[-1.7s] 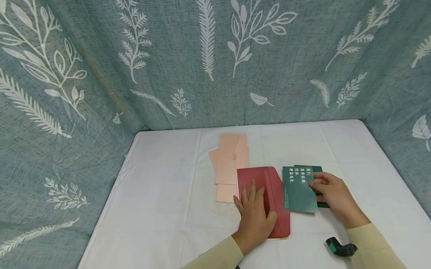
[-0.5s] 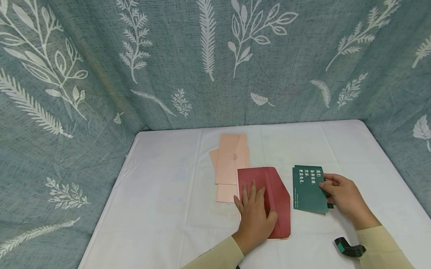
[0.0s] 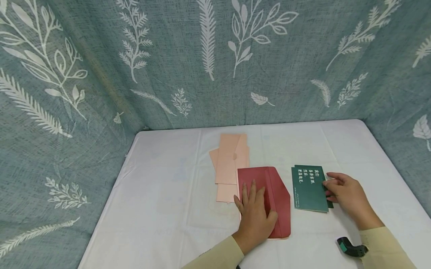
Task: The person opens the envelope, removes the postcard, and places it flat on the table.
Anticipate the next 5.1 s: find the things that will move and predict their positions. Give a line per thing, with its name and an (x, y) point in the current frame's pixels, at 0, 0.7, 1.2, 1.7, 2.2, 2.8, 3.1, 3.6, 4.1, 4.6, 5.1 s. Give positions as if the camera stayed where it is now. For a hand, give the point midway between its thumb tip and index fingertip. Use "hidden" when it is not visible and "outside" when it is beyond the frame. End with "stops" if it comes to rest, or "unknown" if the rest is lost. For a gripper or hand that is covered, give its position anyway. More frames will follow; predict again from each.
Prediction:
left hand: (258, 195) (258, 195) (258, 195) (259, 195) (259, 196) (256, 189) (248, 181) (223, 165) (205, 157) (199, 155) (202, 154)
right hand: (314, 176) (311, 172) (287, 178) (267, 191) (263, 196) unknown

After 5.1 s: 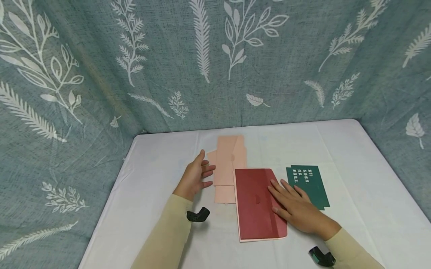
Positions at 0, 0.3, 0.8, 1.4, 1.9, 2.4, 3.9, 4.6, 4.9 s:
pink envelope: (230, 161) (231, 160) (236, 160) (239, 160) (239, 159) (229, 153) (243, 169) (253, 190) (253, 198)
left hand: (199, 156) (202, 157) (210, 161) (221, 162) (221, 164) (212, 160) (222, 177) (230, 195) (230, 201)

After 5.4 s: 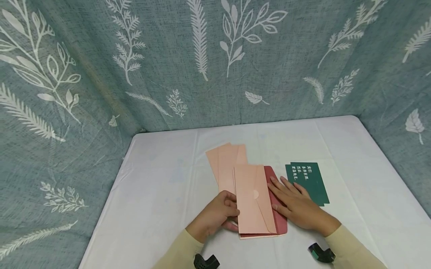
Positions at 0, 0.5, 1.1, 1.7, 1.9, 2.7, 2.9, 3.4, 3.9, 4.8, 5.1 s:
left hand: (231, 202) (228, 198) (236, 197) (239, 208) stops

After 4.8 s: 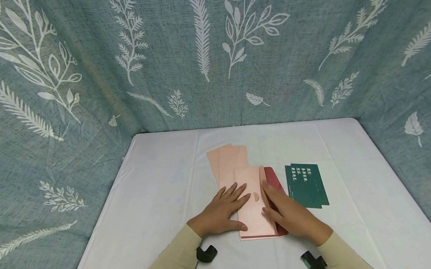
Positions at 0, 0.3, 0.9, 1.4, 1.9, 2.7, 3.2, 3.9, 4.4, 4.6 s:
right hand: (252, 193) (255, 189) (263, 188) (265, 191) (265, 191) (265, 192) (265, 191) (266, 192) (264, 190) (259, 190)

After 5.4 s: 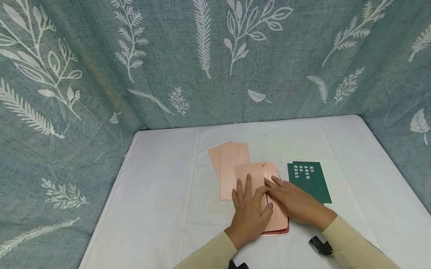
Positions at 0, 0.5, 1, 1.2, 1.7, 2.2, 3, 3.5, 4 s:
blue postcard with white text: hidden (266, 195) (267, 193) (267, 193) (269, 193) (271, 194) (274, 192) stops

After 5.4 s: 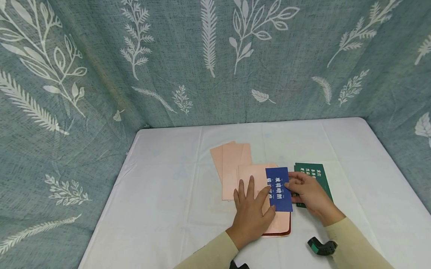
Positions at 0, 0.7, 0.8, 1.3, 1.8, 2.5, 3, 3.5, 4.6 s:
blue postcard with white text: (279, 190) (282, 189) (283, 189) (287, 189) (297, 188) (311, 187) stops
right hand: (275, 177) (280, 176) (281, 177) (286, 177) (297, 177) (310, 177) (312, 176) (318, 176) (289, 175)

